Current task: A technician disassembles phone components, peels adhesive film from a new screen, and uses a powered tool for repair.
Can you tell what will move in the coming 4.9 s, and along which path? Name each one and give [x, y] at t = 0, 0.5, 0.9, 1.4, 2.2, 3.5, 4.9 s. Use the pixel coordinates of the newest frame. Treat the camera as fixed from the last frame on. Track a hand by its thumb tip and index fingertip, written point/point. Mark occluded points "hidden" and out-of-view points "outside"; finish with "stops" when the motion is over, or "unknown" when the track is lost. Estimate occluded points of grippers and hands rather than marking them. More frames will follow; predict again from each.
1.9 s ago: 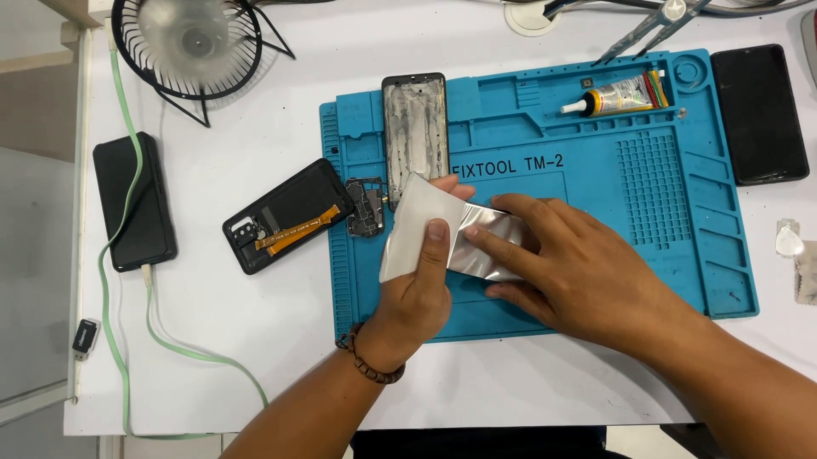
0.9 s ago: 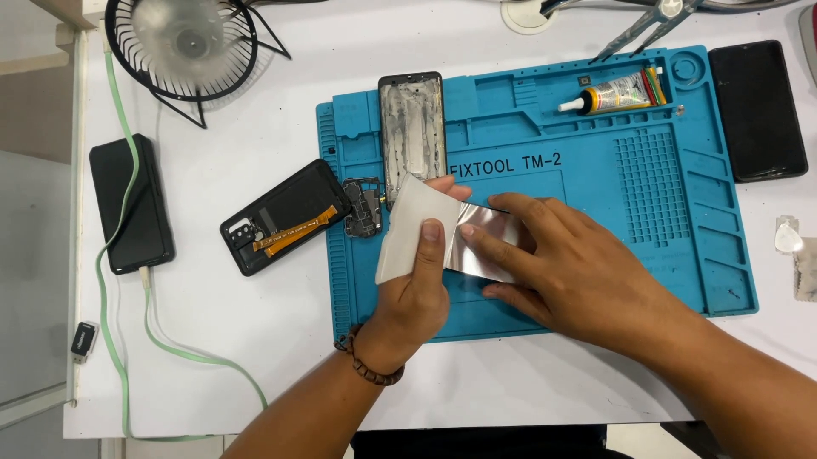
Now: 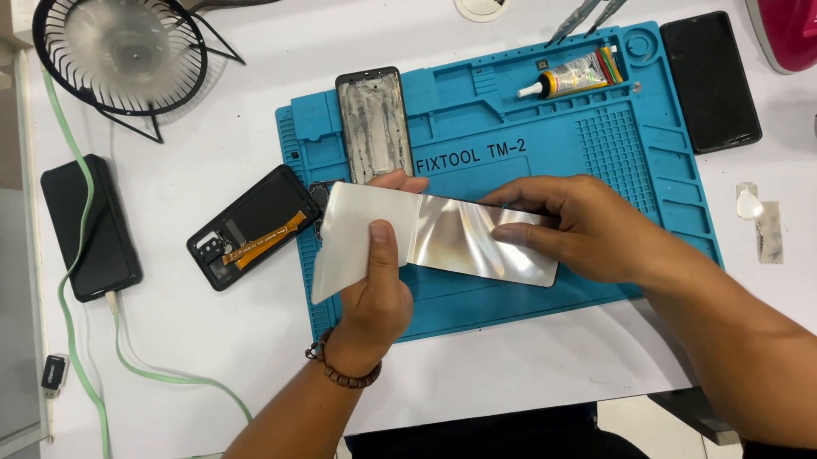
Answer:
phone screen panel with peelable backing layers: [460, 237] [460, 237] [466, 240] [479, 251] [483, 251] [488, 237] [500, 240]
left hand: [379, 222]/[400, 179] [387, 225]/[405, 179] [426, 229]/[419, 182] [460, 328]/[437, 195] [411, 311]/[430, 188] [433, 221]/[415, 171] [465, 269]/[463, 250]
right hand: [498, 233]/[474, 208] [496, 228]/[475, 210] [500, 221]/[476, 210] [511, 196]/[475, 213] [514, 237]/[480, 194] [556, 190]/[502, 153] [530, 232]/[527, 217]

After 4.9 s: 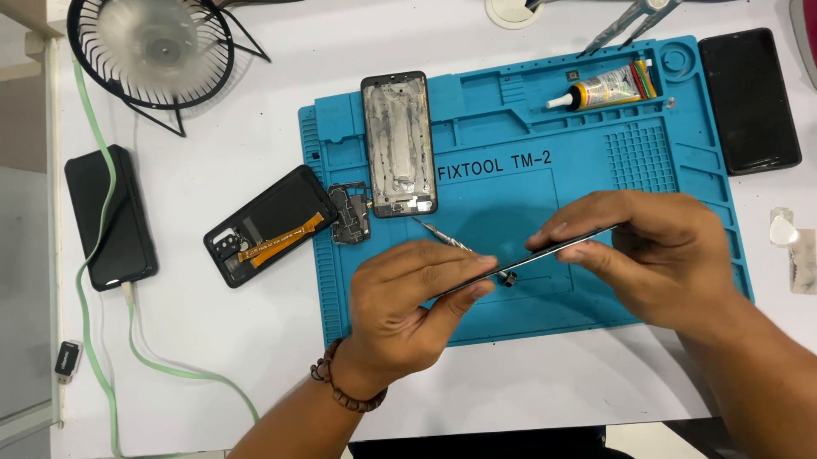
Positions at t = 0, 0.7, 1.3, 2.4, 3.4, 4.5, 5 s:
phone screen panel with peelable backing layers: [526, 259] [529, 259] [507, 226] [518, 258] [489, 218] [471, 211] [466, 223]
left hand: [489, 287]/[489, 267] [471, 287]/[491, 252] [436, 229]/[454, 218] [491, 267]/[497, 259] [427, 258]/[451, 191] unknown
right hand: [558, 252]/[555, 236] [574, 237]/[569, 222] [556, 225]/[542, 209] [557, 243]/[555, 242] [561, 206]/[542, 195] [519, 262]/[510, 265] [505, 259]/[502, 269]

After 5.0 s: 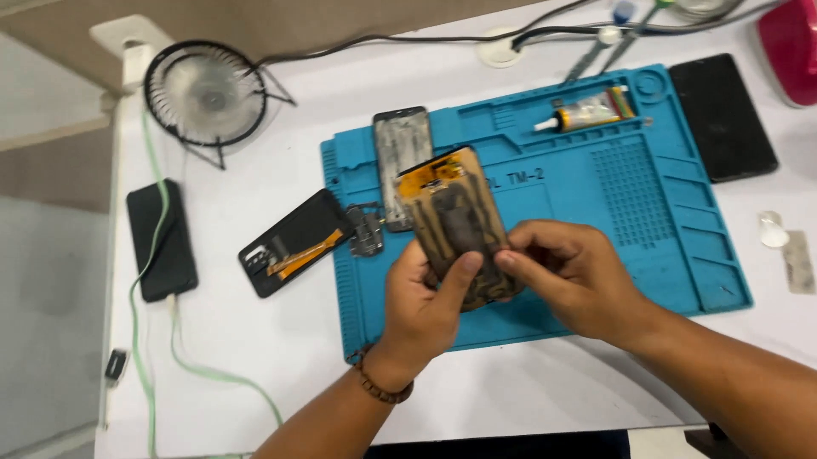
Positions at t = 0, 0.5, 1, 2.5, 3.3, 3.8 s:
phone screen panel with peelable backing layers: [460, 229] [416, 218] [415, 223] [502, 253] [508, 264] [504, 270]
left hand: [473, 256]/[472, 242] [426, 235]/[422, 211] [446, 246]/[417, 204] [472, 269]/[493, 249] [476, 283]/[460, 305] [470, 280]/[486, 300]
right hand: [497, 262]/[495, 271] [520, 238]/[507, 214] [541, 248]/[526, 224] [530, 243]/[523, 259] [541, 258]/[550, 263] [537, 269]/[546, 269]

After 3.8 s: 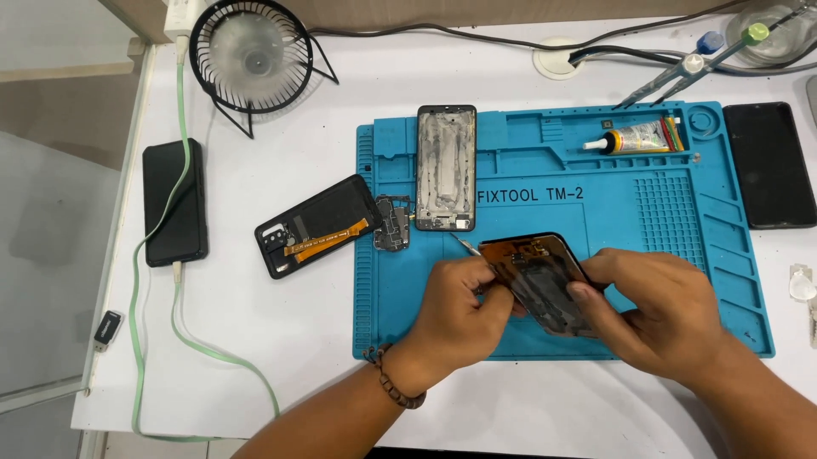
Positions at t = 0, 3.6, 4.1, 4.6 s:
phone screen panel with peelable backing layers: [543, 283] hidden hidden [738, 182]
right hand: [579, 287]/[587, 288] [577, 320]/[555, 304] [634, 327]/[599, 309] [794, 178]/[759, 192]

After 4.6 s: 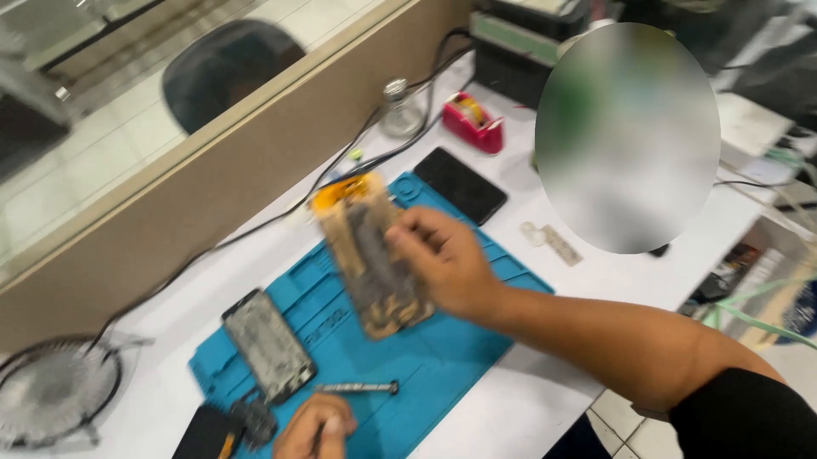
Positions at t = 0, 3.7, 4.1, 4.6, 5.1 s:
phone screen panel with peelable backing layers: [373, 255] [367, 399] [384, 411] [339, 403] [340, 403]
left hand: [335, 407]/[348, 433] [335, 373]/[327, 402] [337, 410]/[344, 430] [307, 405]/[300, 383] [309, 410]/[304, 392]
right hand: [392, 235]/[392, 248] [583, 342]/[581, 325] [408, 413]/[415, 413] [378, 389]/[348, 394] [379, 374]/[360, 391]

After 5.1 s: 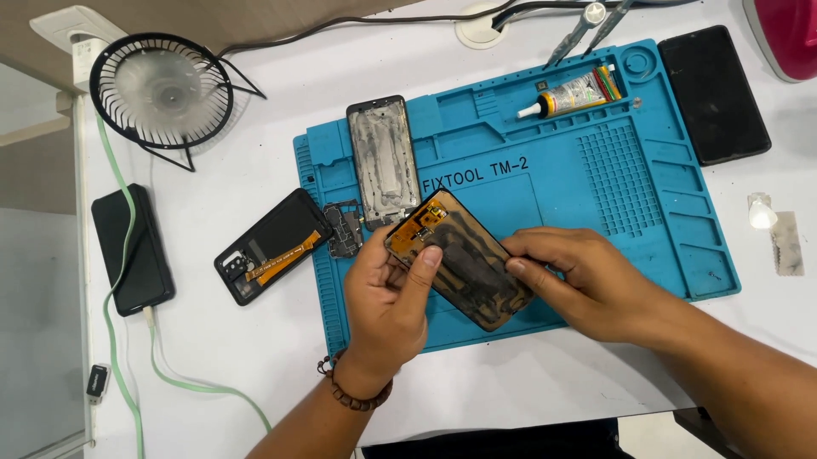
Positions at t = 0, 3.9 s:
phone screen panel with peelable backing layers: [460, 260] [487, 266]
left hand: [429, 250]/[428, 228] [480, 274]/[474, 278]
right hand: [513, 255]/[482, 259] [559, 256]/[559, 259]

